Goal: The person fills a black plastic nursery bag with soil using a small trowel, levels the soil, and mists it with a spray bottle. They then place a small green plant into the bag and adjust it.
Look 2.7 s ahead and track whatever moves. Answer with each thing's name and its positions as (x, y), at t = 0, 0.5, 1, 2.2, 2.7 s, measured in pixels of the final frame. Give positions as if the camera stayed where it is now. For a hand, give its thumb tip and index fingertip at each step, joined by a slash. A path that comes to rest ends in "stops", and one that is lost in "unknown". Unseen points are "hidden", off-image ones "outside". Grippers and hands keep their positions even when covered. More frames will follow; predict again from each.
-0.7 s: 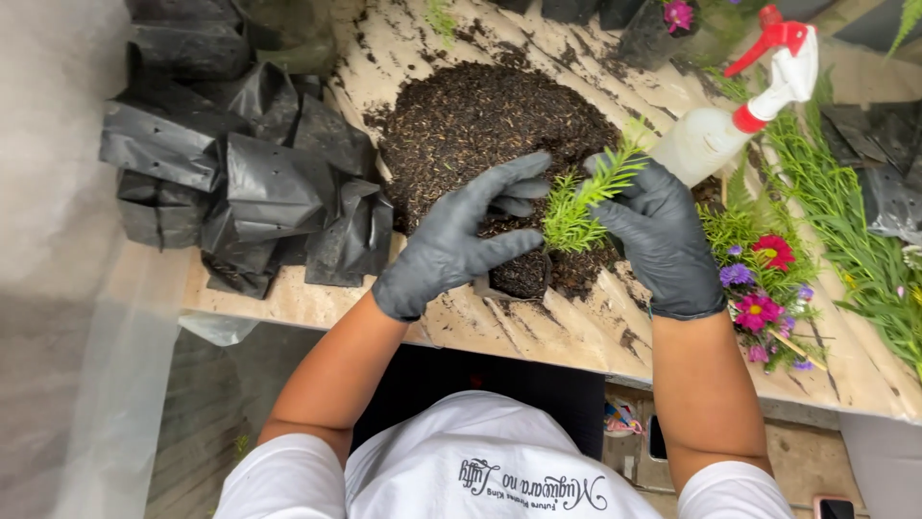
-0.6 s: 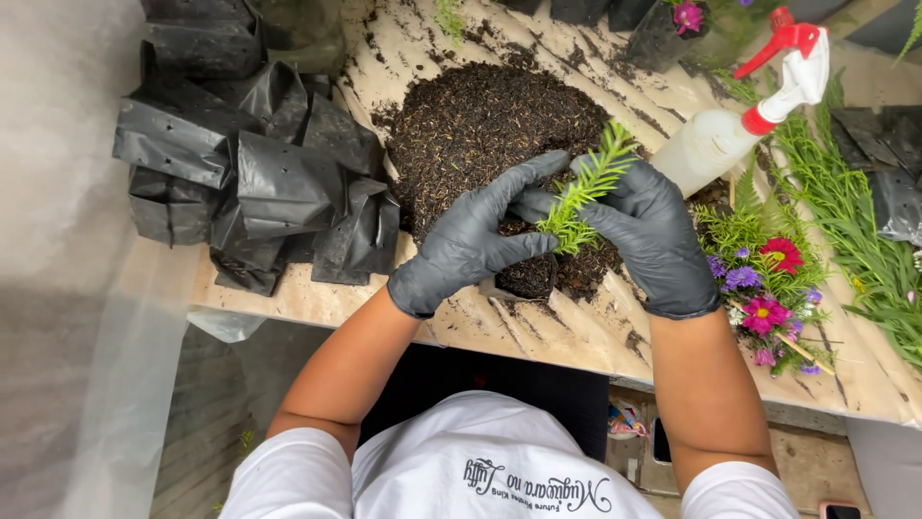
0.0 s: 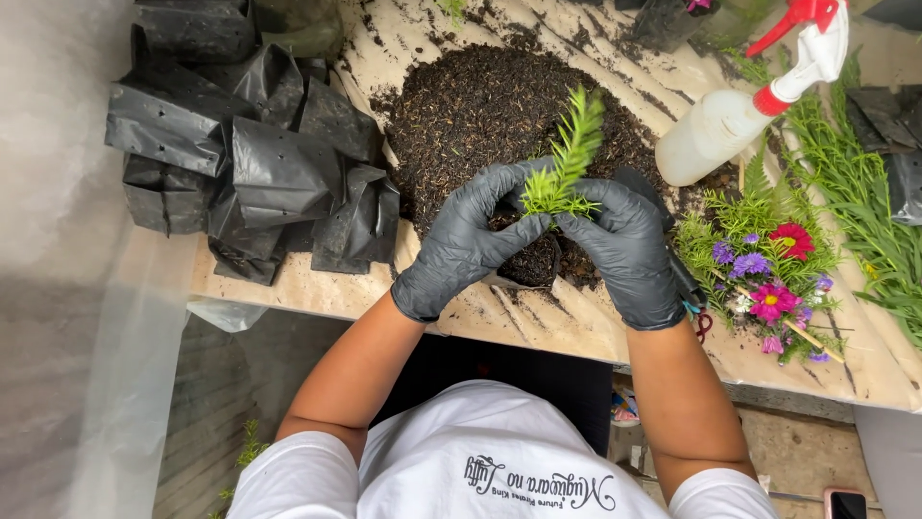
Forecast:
green leafy plant cutting: (565, 166) (573, 196) (565, 212) (564, 223) (560, 225)
left hand: (558, 219)/(547, 162) (554, 219)/(555, 184) (544, 227)/(548, 200) (536, 239)/(543, 204) (531, 241)/(542, 205)
right hand: (555, 214)/(568, 189) (544, 219)/(559, 193) (533, 225)/(544, 204) (548, 237)/(553, 219) (549, 239)/(550, 216)

